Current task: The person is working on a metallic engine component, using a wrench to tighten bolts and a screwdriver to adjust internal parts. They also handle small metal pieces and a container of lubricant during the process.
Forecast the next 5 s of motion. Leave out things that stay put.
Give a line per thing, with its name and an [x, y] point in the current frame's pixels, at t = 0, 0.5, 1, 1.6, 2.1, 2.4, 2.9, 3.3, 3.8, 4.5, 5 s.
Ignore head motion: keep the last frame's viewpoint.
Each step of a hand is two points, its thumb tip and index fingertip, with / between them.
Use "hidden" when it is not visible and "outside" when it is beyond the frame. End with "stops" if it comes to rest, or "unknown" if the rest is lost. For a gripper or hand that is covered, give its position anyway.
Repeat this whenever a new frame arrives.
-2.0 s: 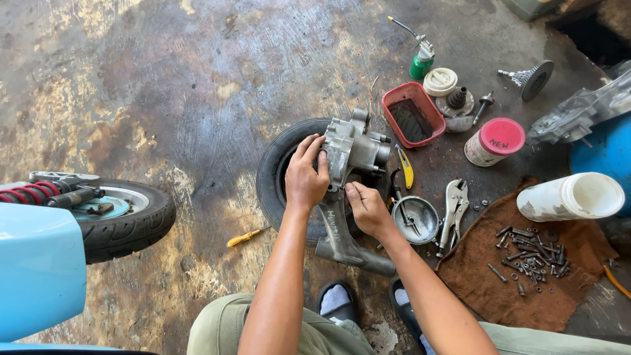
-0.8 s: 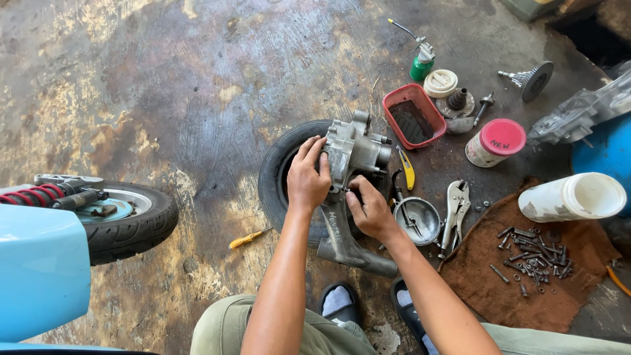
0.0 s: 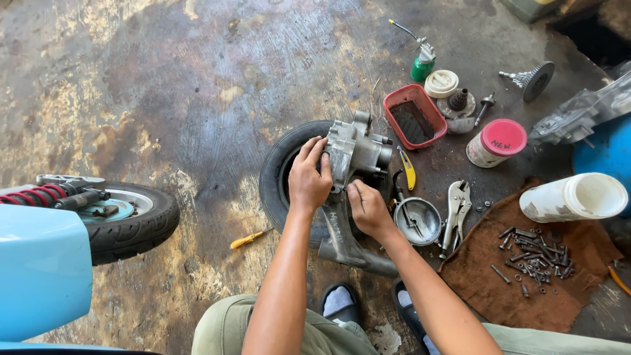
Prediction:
grey metal engine crankcase: [345, 184] [345, 184] [344, 186] [348, 184] [350, 175] [348, 173] [345, 176] [340, 174] stops
small steel bolt: hidden hidden hidden hidden [490, 208] [489, 208] [381, 170] [356, 153] [343, 150] stops
left hand: [326, 157]/[327, 139] [325, 156]/[326, 139] [325, 157]/[327, 140] [362, 151]/[356, 137] [412, 186]/[413, 175] [415, 200]/[420, 188] [381, 173]/[386, 157] [327, 152]/[327, 142] stops
right hand: [353, 182]/[350, 200] [351, 188]/[350, 197] [348, 185]/[348, 194] [414, 190]/[412, 192] [482, 209]/[489, 204] [486, 206]/[488, 203] [393, 167]/[397, 164] [358, 157]/[357, 149] [348, 171]/[341, 151] stops

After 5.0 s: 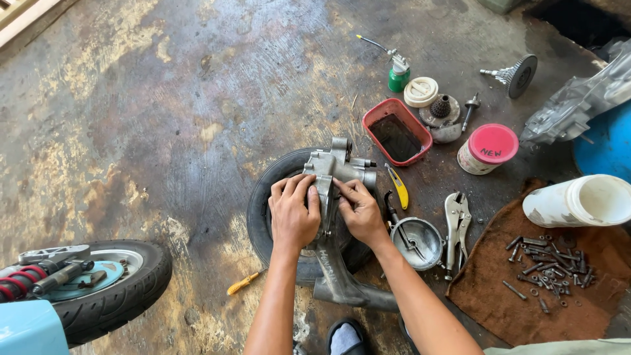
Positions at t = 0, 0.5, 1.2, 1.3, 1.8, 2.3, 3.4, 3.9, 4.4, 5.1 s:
small steel bolt: [333, 179] [331, 180] [342, 190] [340, 192] [346, 200] [349, 189] [332, 178] stops
left hand: [313, 189]/[316, 177] [313, 189]/[315, 178] [341, 195]/[342, 189] [341, 195]/[341, 191] [320, 187]/[322, 184] [318, 184]/[317, 181] [319, 178]/[318, 175] stops
right hand: [341, 201]/[332, 178] [342, 200]/[332, 180] [344, 195]/[342, 191] [346, 195]/[344, 191] [352, 195]/[348, 192] [356, 188]/[351, 183] [338, 178]/[334, 179] [344, 180]/[340, 179] [338, 182]/[339, 179] [338, 182]/[339, 180]

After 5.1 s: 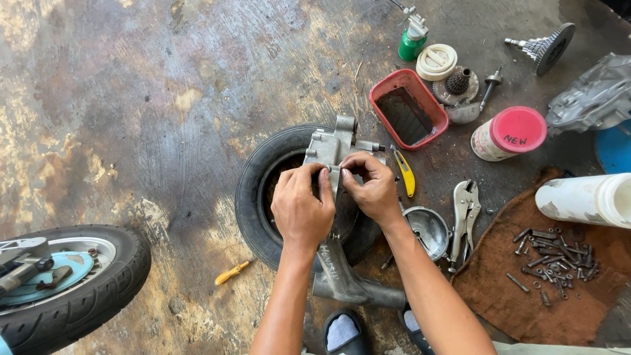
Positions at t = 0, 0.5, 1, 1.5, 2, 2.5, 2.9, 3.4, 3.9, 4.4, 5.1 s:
grey metal engine crankcase: [335, 193] [334, 193] [336, 192] [336, 193] [339, 195] [338, 199] [340, 199] [339, 199] [341, 199] [344, 201] [432, 243]
small steel bolt: [338, 168] [337, 167] [339, 162] [338, 166] [339, 167] [334, 173] [336, 171] [354, 168] [343, 169] [343, 168] hidden
left hand: [321, 170]/[320, 167] [322, 171]/[321, 167] [321, 171]/[321, 167] [321, 171]/[320, 167] [323, 171]/[322, 168] [330, 173]/[330, 171] [332, 173]/[329, 172] [318, 170]/[323, 169] [317, 171]/[323, 169] [323, 168]/[328, 167] [487, 105]/[475, 102]
right hand: [342, 170]/[343, 168] [342, 169]/[342, 168] [348, 164]/[343, 162] [341, 176]/[340, 168] [347, 175]/[343, 170] [339, 179]/[339, 169] [336, 182]/[339, 167] [357, 174]/[357, 165] [350, 176]/[350, 169] [348, 185]/[342, 162] [599, 65]/[612, 40]

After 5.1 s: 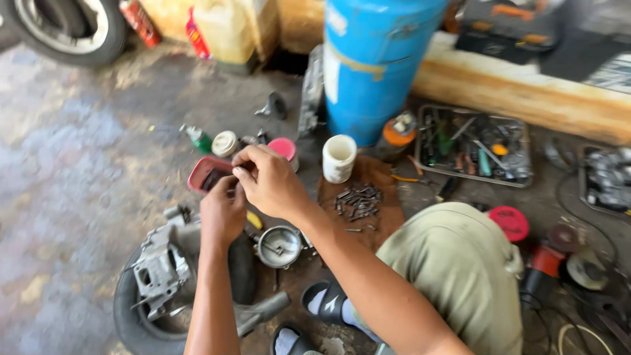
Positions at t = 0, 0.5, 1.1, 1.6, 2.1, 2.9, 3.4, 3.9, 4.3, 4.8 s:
left hand: [240, 183]/[240, 181] [510, 90]/[503, 87] outside outside outside outside outside outside unknown
right hand: [238, 172]/[236, 163] [622, 50]/[600, 48] outside outside outside outside outside outside unknown

